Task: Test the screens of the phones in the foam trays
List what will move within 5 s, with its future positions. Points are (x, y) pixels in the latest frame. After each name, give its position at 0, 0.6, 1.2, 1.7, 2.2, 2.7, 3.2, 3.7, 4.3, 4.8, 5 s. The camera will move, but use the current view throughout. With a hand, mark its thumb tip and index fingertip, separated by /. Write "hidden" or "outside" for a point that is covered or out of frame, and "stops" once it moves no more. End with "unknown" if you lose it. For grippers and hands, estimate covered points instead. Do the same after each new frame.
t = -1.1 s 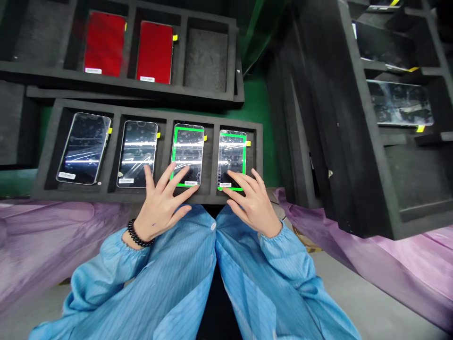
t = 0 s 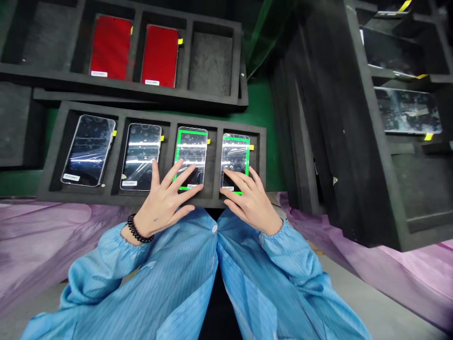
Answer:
left hand: (195, 205)/(205, 186) (196, 177)/(206, 165) (199, 149)/(207, 136) (192, 148)/(201, 127) (166, 177)/(175, 156) (164, 175)/(168, 150) (163, 176)/(165, 150) (164, 175)/(167, 151) stops
right hand: (225, 199)/(221, 192) (227, 172)/(222, 166) (227, 142)/(224, 139) (238, 143)/(232, 136) (254, 178)/(248, 165) (248, 151)/(246, 141) (242, 168)/(237, 159) (232, 192)/(225, 183) (240, 168)/(231, 160) (225, 147)/(223, 137) (227, 151)/(224, 140)

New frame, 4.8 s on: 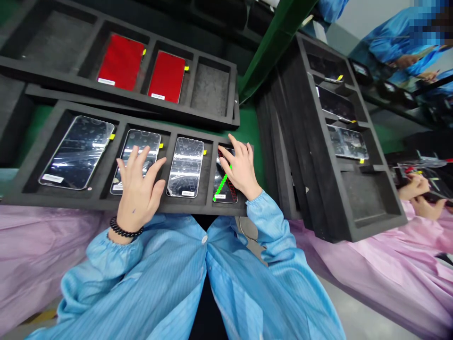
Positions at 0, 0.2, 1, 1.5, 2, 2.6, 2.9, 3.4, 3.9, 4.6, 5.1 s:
right hand: (220, 158)/(217, 149) (221, 162)/(218, 152) (227, 179)/(222, 169) (232, 192)/(227, 181) (236, 205)/(229, 193) (238, 189)/(231, 194) (209, 159)/(207, 154) (202, 155)/(200, 148) (193, 170)/(191, 163) (172, 205)/(169, 196) (184, 163)/(179, 158)

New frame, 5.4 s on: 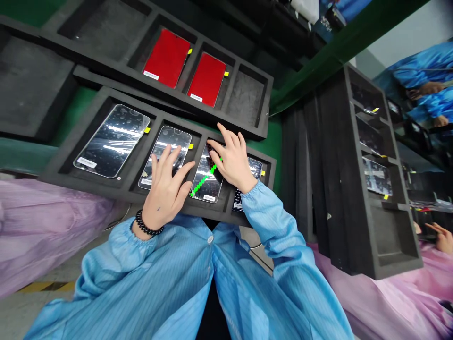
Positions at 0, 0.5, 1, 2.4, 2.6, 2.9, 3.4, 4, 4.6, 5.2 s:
black foam tray with four slots: (175, 161) (175, 161) (175, 161) (175, 161) (173, 166) (185, 174) (177, 171) stops
left hand: (188, 181)/(194, 164) (188, 180)/(194, 164) (188, 180)/(194, 164) (93, 121)/(83, 96) (96, 121)/(107, 129) (115, 130)/(119, 133) (220, 166)/(227, 154) (209, 175)/(222, 154) (190, 222)/(206, 204) (193, 225)/(204, 201)
right hand: (211, 151)/(208, 143) (209, 159)/(207, 152) (210, 174)/(208, 166) (247, 221)/(232, 205) (232, 216)/(227, 196) (270, 199)/(264, 185) (266, 184)/(267, 170) (270, 194)/(279, 176) (250, 224)/(243, 218) (241, 224)/(236, 213)

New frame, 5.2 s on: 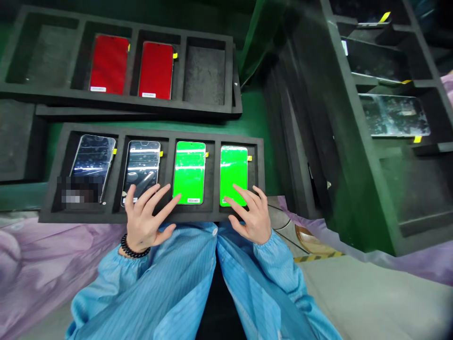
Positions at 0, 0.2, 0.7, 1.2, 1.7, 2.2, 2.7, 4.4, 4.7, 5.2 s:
smartphone with blue-marked screen cover: (234, 176) (234, 176) (234, 176) (234, 176) (234, 176) (234, 176) (235, 185) (251, 247) (249, 253) (246, 249)
clear protective film with blue mark: (234, 176) (234, 176) (234, 176) (234, 176) (234, 176) (234, 176) (235, 185) (249, 244) (229, 238) (187, 225)
left hand: (176, 223)/(182, 197) (177, 224)/(183, 199) (175, 226)/(178, 195) (173, 225)/(176, 195) (172, 225)/(177, 196) (204, 172)/(210, 158) (234, 151)/(226, 159) (243, 218)/(245, 192) (255, 221)/(250, 207) (251, 207)/(246, 198)
right hand: (230, 212)/(223, 202) (229, 213)/(221, 200) (229, 213)/(223, 195) (229, 214)/(231, 191) (229, 214)/(228, 193) (251, 165)/(248, 158) (247, 171)/(247, 175) (261, 285)/(258, 266) (280, 196)/(280, 208) (290, 170)/(265, 173)

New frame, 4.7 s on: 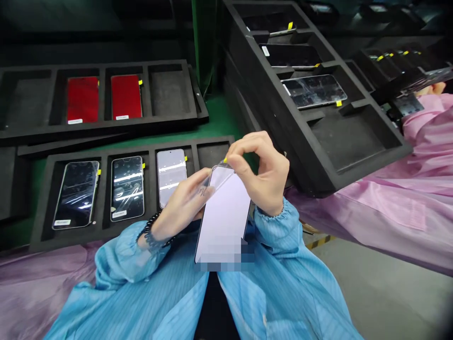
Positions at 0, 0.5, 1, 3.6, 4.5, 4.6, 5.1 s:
smartphone with blue-marked screen cover: (224, 216) (220, 212) (217, 208) (211, 154) stops
smartphone with white label: (172, 177) (172, 177) (172, 177) (173, 181) (190, 210) (193, 211) (196, 219)
clear protective film with blue mark: (195, 198) (158, 194) (146, 193) (211, 154) stops
clear protective film with yellow tab: (172, 177) (172, 177) (172, 177) (173, 181) (190, 210) (193, 211) (195, 219)
left hand: (221, 187)/(222, 183) (216, 177)/(215, 175) (210, 174)/(209, 176) (162, 151)/(163, 159) (172, 183)/(175, 201) (173, 187)/(179, 206) (176, 193)/(178, 212)
right hand: (224, 155)/(229, 166) (222, 133)/(219, 147) (211, 134)/(216, 148) (205, 222)/(179, 228) (187, 201)/(206, 208) (182, 233)/(206, 230) (190, 258)/(211, 244)

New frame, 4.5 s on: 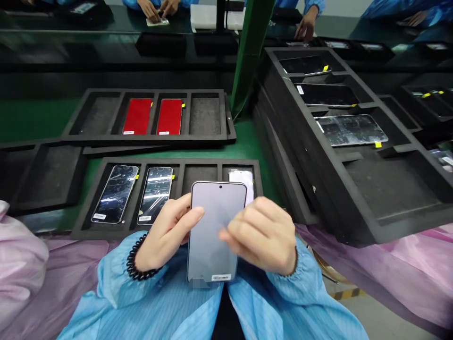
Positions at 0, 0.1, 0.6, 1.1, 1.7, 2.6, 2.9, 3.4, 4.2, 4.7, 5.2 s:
smartphone with white label: (215, 234) (218, 237) (221, 246) (226, 232) (224, 228) (226, 224) (191, 189) (205, 184) stops
clear protective film with yellow tab: (215, 234) (218, 237) (221, 247) (208, 211) (169, 199) (203, 204) (191, 189) (205, 184) stops
left hand: (205, 207)/(202, 222) (207, 212)/(205, 228) (209, 218)/(204, 234) (224, 204)/(221, 211) (217, 195)/(210, 205) (215, 191)/(211, 203) (189, 173)/(185, 179) (152, 169)/(156, 171) (179, 207)/(188, 193) (197, 227)/(203, 205) (199, 227)/(203, 207)
right hand: (220, 229)/(232, 237) (215, 264)/(231, 261) (226, 296)/(237, 280) (239, 174)/(225, 189) (240, 167)/(217, 177) (265, 159)/(246, 149) (283, 207)/(274, 199) (252, 205)/(245, 198) (254, 194)/(244, 187) (244, 210)/(238, 198) (244, 211)/(238, 199)

